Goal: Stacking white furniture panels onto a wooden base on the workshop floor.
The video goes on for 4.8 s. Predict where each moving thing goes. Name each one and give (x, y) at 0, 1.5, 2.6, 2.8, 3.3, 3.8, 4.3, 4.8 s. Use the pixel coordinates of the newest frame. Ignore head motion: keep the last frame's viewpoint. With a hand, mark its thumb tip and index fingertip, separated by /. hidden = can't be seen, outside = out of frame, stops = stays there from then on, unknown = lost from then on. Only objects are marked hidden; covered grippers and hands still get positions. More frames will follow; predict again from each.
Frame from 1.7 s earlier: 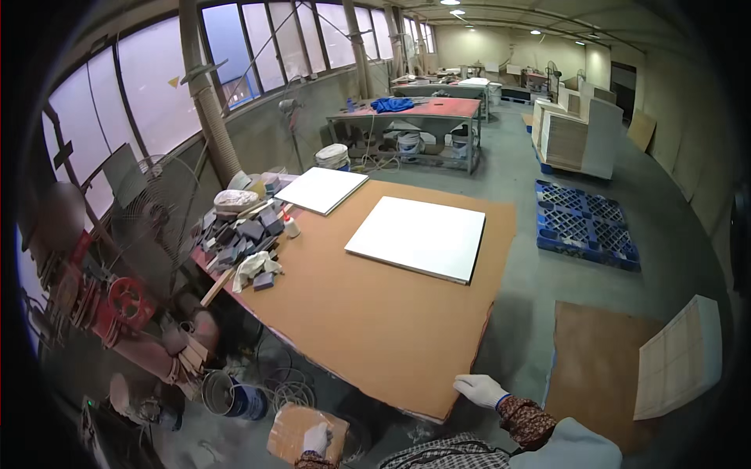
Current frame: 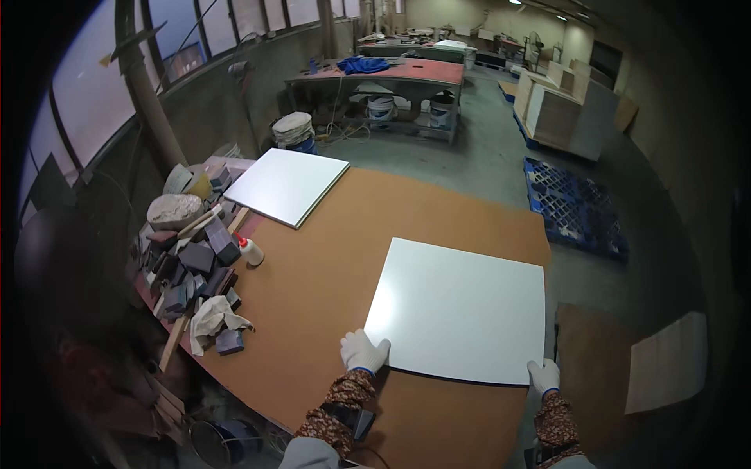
pair of white panels: (460, 310) (494, 389) (445, 421) (440, 425) (447, 413) (460, 414) (471, 436) outside
left hand: (384, 343)/(360, 338) (369, 383)/(368, 385) (283, 389)/(315, 394) (285, 391)/(315, 395) (314, 384)/(315, 371) (330, 387)/(342, 381) (328, 392)/(322, 395) (426, 426)/(413, 411)
right hand: (531, 363)/(538, 364) (641, 372)/(637, 358) (602, 398)/(584, 375) (599, 401)/(582, 375) (594, 394)/(586, 376) (588, 397)/(580, 386) (588, 448)/(575, 433) outside

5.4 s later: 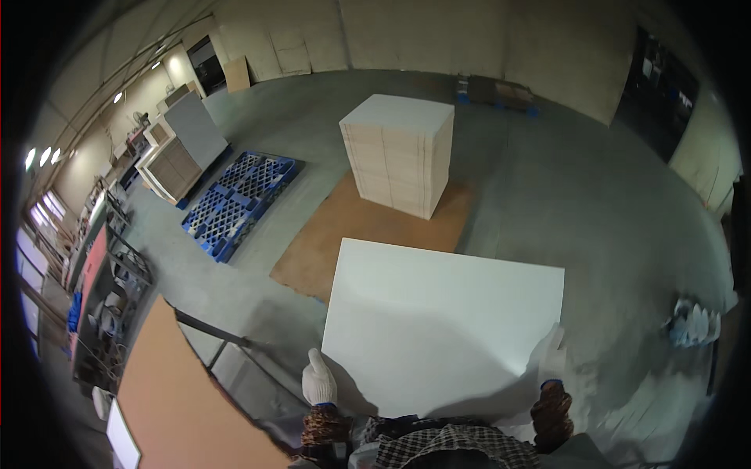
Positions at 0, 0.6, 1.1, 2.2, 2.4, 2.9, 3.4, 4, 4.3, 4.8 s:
pair of white panels: (440, 331) (441, 201) (441, 156) (425, 137) (423, 137) (412, 126) (405, 124) stops
left hand: (313, 349)/(327, 372) (341, 219)/(349, 246) (364, 170)/(372, 193) (364, 136)/(358, 149) (365, 145)/(362, 154) (356, 138)/(352, 143) (349, 133)/(346, 137) (345, 129)/(338, 135) (350, 120)/(347, 129) (352, 119)/(341, 123)
right hand: (560, 325)/(548, 336) (533, 200)/(524, 220) (502, 144)/(500, 164) (492, 137)/(491, 148) (487, 133)/(489, 145) (465, 126)/(467, 138) (459, 125)/(461, 137) (456, 129)/(460, 139) (455, 125)/(457, 136) (463, 124)/(464, 134)

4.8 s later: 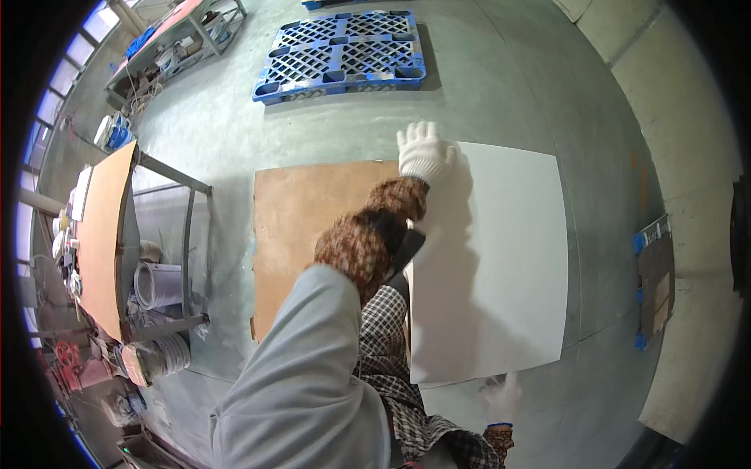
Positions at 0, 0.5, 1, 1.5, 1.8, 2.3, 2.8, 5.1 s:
pair of white panels: (493, 260) (501, 254) (498, 251) (499, 240) (501, 246) (500, 246) (501, 245) (496, 256)
left hand: (450, 151)/(431, 135) (439, 327)/(422, 328) (443, 326)/(427, 330) (439, 231)/(421, 235) (441, 170)/(425, 177) (436, 170)/(429, 178) (444, 171)/(429, 178) (294, 354)/(295, 358)
right hand: (519, 371)/(506, 370) (571, 324)/(560, 326) (572, 317)/(559, 319) (571, 270)/(559, 273) (574, 213)/(565, 217) (576, 208)/(567, 214) (582, 202)/(567, 215) (494, 379)/(498, 377)

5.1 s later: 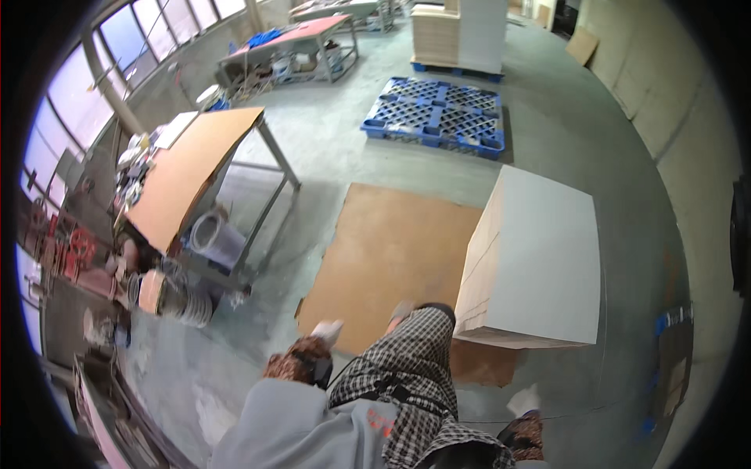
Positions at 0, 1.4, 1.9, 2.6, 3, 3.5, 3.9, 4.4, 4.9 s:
left hand: (362, 321)/(360, 326) (236, 338)/(241, 343) (238, 247)/(239, 253) (300, 141)/(302, 149) (304, 146)/(303, 148) (355, 101)/(352, 108) (378, 72)/(376, 77) (402, 61)/(400, 66) (421, 45)/(421, 50)
right hand: (525, 408)/(528, 409) (338, 342)/(352, 353) (316, 239)/(318, 253) (343, 195)/(338, 201) (371, 184)/(372, 194) (418, 100)/(416, 103) (442, 82)/(441, 81) (457, 75)/(456, 77) (477, 60)/(476, 61)

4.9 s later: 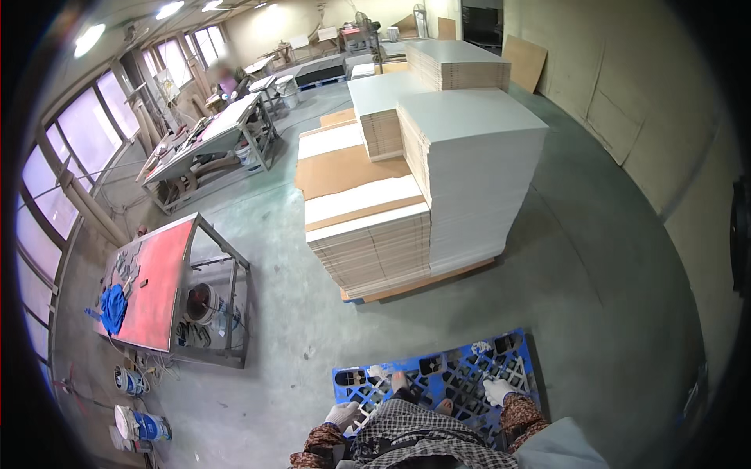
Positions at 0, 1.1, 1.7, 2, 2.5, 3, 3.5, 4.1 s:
bunch of white panels: (469, 115) (469, 115) (466, 124) (470, 122) (466, 127) (465, 138) (481, 138) (479, 137)
left hand: (355, 402)/(359, 409) (394, 194)/(397, 200) (419, 130)/(418, 137) (425, 130)/(419, 136) (416, 133)/(411, 136) (400, 118)/(409, 126) (412, 106)/(415, 116) (410, 108)/(416, 118)
right hand: (484, 381)/(485, 393) (562, 157)/(567, 165) (556, 130)/(560, 136) (557, 128)/(559, 136) (563, 139)/(566, 146) (574, 145)/(570, 153) stops

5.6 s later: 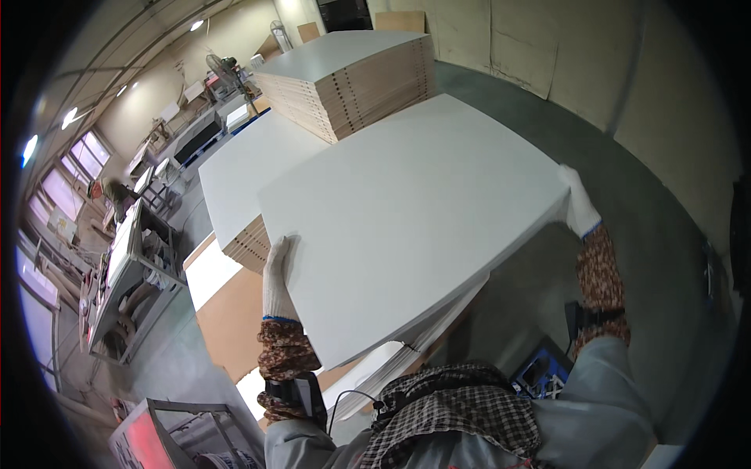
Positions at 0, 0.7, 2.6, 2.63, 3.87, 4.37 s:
bunch of white panels: (408, 217) (412, 270) (414, 462) (406, 462) outside outside
left hand: (281, 240)/(297, 238) (269, 297)/(285, 293) outside outside outside outside
right hand: (568, 165)/(545, 170) (545, 204)/(534, 203) (591, 345)/(563, 345) (590, 343)/(559, 341) (167, 386)/(172, 391) outside

